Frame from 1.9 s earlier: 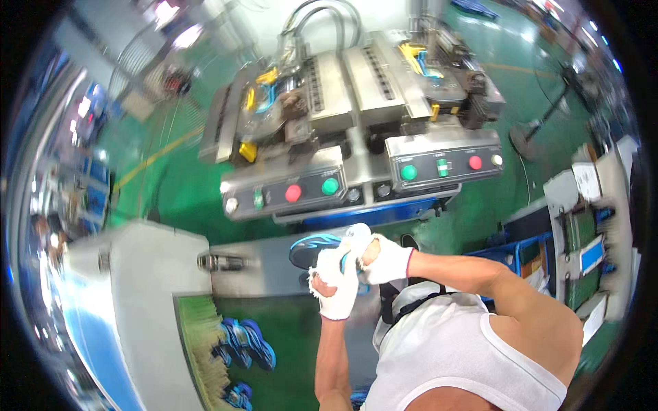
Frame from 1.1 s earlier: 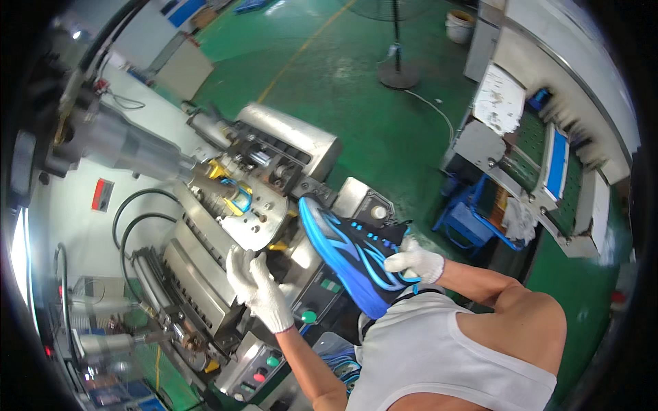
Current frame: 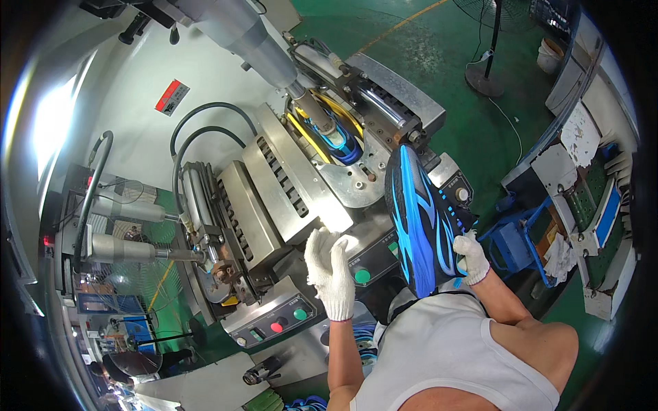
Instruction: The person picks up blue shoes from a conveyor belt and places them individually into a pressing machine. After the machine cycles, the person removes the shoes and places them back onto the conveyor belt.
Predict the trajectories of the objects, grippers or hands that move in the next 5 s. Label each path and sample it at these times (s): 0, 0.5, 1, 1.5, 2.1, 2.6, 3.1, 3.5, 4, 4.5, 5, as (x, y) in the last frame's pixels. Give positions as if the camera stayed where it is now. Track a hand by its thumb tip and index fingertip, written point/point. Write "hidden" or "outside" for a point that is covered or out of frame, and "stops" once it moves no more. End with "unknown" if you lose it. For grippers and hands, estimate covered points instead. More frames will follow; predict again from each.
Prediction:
blue and black sneaker: (425, 221) (444, 218) (462, 220) (414, 177) (345, 132) (328, 129) stops
blue and black sneaker: (334, 134) (334, 134) (340, 145) (335, 185) (369, 388) (350, 369) stops
blue and black sneaker: (322, 409) (322, 409) (322, 409) (322, 409) (322, 409) (322, 409) (325, 406) (330, 404) (316, 359) (320, 269) (315, 276)
left hand: (335, 247)/(316, 231) (338, 156)/(314, 155) (346, 147)/(327, 147) (333, 218)/(316, 205) (379, 402)/(374, 403) (377, 357)/(358, 373) (319, 402)/(321, 410) (330, 408)/(326, 409) (296, 352)/(270, 345) (241, 306)/(221, 301) (252, 316)/(233, 308)
right hand: (453, 240)/(436, 226) (460, 240)/(453, 226) (469, 260)/(467, 244) (431, 207)/(433, 191) (337, 139)/(348, 134) (367, 254)/(342, 238) (395, 273)/(367, 252) (359, 362)/(348, 336) (323, 353)/(321, 342) (354, 272)/(328, 259) (346, 280)/(322, 267)

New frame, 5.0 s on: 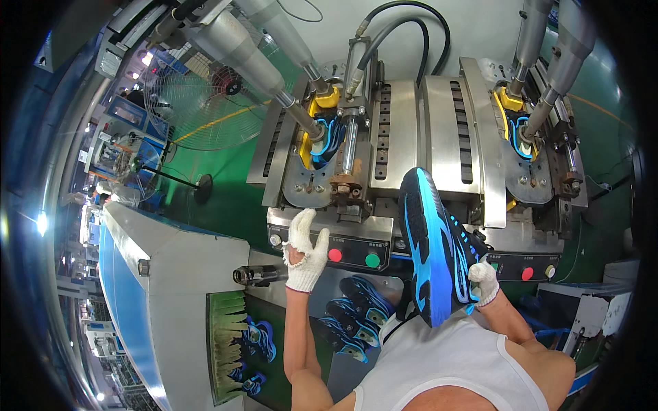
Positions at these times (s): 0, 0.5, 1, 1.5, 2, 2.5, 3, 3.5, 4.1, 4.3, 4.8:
blue and black sneaker: (342, 339) (342, 339) (342, 339) (342, 339) (342, 339) (342, 339) (342, 339) (342, 339) (333, 346) (379, 359) outside
blue and black sneaker: (326, 139) (326, 139) (333, 141) (276, 235) (312, 363) (337, 356) (337, 353) (332, 363) (312, 357) (345, 350) (554, 382)
blue and black sneaker: (440, 247) (439, 234) (453, 232) (325, 181) (328, 136) (338, 142) (288, 187) stops
left hand: (324, 233)/(313, 212) (326, 167)/(321, 145) (338, 140)/(324, 124) (282, 249)/(261, 236) (316, 365)/(301, 367) (357, 366)/(333, 378) (362, 352)/(348, 362) (343, 371)/(342, 378) (321, 371)/(310, 367) (358, 365)/(342, 354) (527, 391)/(538, 357)
right hand: (465, 272)/(446, 242) (458, 266)/(447, 230) (468, 271)/(465, 239) (346, 174)/(344, 170) (334, 131)/(338, 131) (332, 138)/(338, 139) (326, 206)/(320, 173) (345, 337)/(333, 310) (338, 361)/(349, 347) (394, 371)/(403, 353) outside

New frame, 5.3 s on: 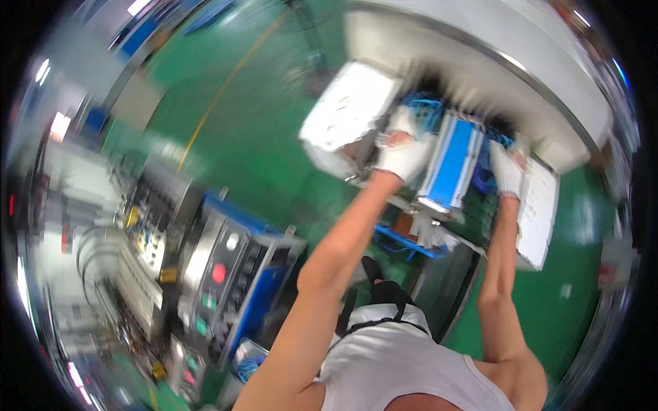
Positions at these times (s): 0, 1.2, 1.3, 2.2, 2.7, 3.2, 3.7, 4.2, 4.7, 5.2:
blue and black sneaker: (145, 211) (145, 211) (145, 211) (145, 211) (154, 226) (148, 242) (222, 384) (278, 397) (276, 392) (276, 392)
blue and black sneaker: (493, 154) hidden hidden (520, 147) stops
blue and black sneaker: (419, 115) hidden hidden (449, 104) stops
blue and black sneaker: hidden outside outside (200, 384) (238, 287) (204, 265) (170, 216) (157, 219) (148, 218) (148, 218)
left hand: (422, 139)/(402, 113) outside outside (213, 380)/(196, 377) (163, 224)/(155, 232) (150, 251)/(153, 249) (254, 409)/(238, 408) (295, 384)/(294, 395) outside outside
right hand: (493, 142)/(514, 138) (304, 310)/(298, 294) (300, 312)/(294, 295) (236, 378)/(226, 360) (271, 302)/(276, 284) (239, 278)/(240, 269) (169, 217)/(172, 210) (166, 233)/(157, 214) (236, 301)/(210, 290) (272, 355)/(258, 338)

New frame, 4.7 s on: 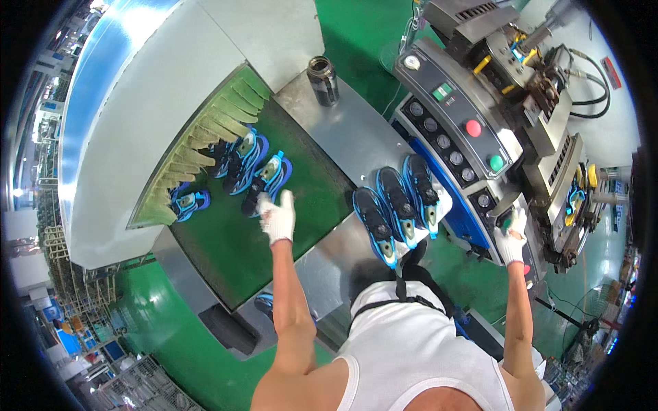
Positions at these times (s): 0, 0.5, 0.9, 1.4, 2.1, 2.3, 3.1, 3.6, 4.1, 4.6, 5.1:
blue and black sneaker: (522, 51) (522, 51) (522, 51) (522, 51) (522, 51) (522, 51) (501, 65) (318, 229) (346, 234) (341, 232) (332, 243)
blue and black sneaker: (267, 184) (282, 191) (393, 204) (525, 217) (533, 200) (541, 205) (540, 137) (504, 75) (493, 74) (506, 66) (510, 59)
left hand: (285, 195)/(261, 192) (273, 193)/(266, 188) (409, 231)/(413, 224) (502, 123)/(506, 98) (510, 89)/(517, 76) (502, 77)/(503, 58) (478, 75)/(470, 41) (316, 236)/(290, 229) (358, 254)/(328, 250) (358, 251)/(332, 251) (339, 257)/(328, 262)
right hand: (497, 231)/(517, 210) (451, 261)/(464, 243) (386, 242)/(403, 206) (539, 240)/(532, 221) (540, 228)/(536, 210) (545, 231)/(545, 208) (549, 150)/(546, 141) (504, 69)/(506, 72) (496, 65)/(498, 66) (500, 78)/(509, 62) (409, 214)/(413, 174)

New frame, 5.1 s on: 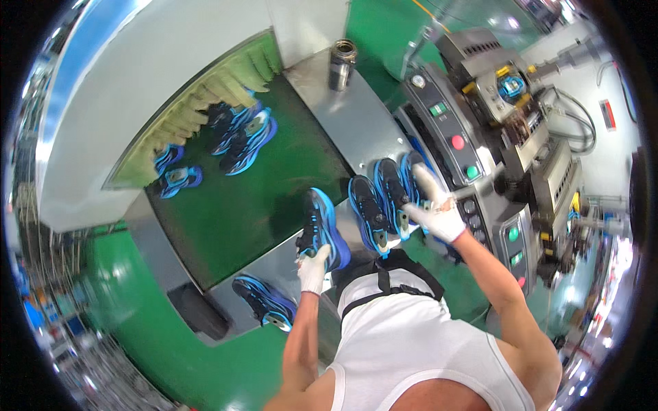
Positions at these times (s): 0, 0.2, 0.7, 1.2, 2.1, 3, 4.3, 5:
blue and black sneaker: (368, 214) (369, 209) (408, 261) outside outside stops
blue and black sneaker: (323, 230) (302, 234) (371, 230) (479, 385) outside stops
blue and black sneaker: (572, 224) (572, 224) (572, 224) (572, 224) (572, 224) (572, 224) (572, 224) (572, 197)
blue and black sneaker: (180, 181) (180, 181) (180, 181) (180, 181) (180, 181) (136, 195) (532, 294) (537, 315)
left hand: (329, 246)/(315, 250) (303, 248)/(283, 250) (338, 248)/(310, 237) (449, 362)/(459, 332) (448, 345)/(452, 333) (125, 194)/(107, 197) (588, 243)/(604, 220) (569, 185)/(565, 180)
right hand: (410, 209)/(418, 170) (362, 226)/(377, 203) (411, 269)/(421, 246) outside (467, 383)/(474, 379) (435, 307)/(448, 296) (531, 321)/(528, 298) (528, 333)/(521, 330)

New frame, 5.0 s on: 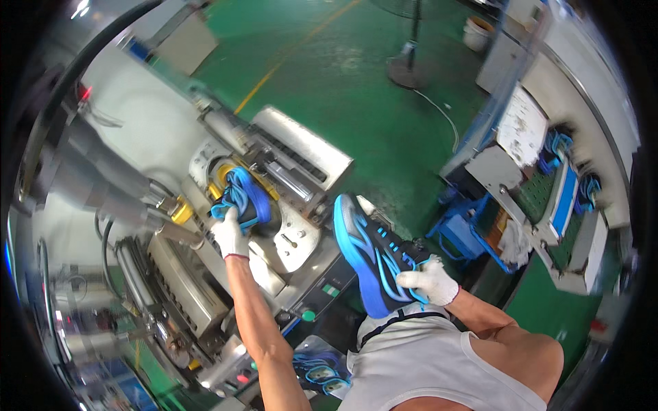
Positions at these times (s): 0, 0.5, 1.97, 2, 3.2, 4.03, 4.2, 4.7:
blue and black sneaker: (242, 198) (289, 368) (329, 390) stops
blue and black sneaker: (158, 328) (158, 328) (158, 328) (158, 328) (158, 328) (175, 301) (167, 311) outside
blue and black sneaker: (378, 255) (232, 207) (242, 184) stops
blue and black sneaker: hidden hidden outside outside (232, 362) (244, 336) (236, 339) (168, 345)
left hand: (233, 207)/(233, 206) (302, 395)/(287, 385) outside outside (203, 365)/(188, 360) (175, 297)/(161, 296) (165, 305)/(151, 304) outside
right hand: (398, 275)/(398, 273) (242, 194)/(254, 183) (368, 321)/(346, 299) (369, 324)/(349, 301) (274, 350)/(254, 338) (284, 344)/(271, 323) (274, 340)/(265, 316) (166, 323)/(166, 320)

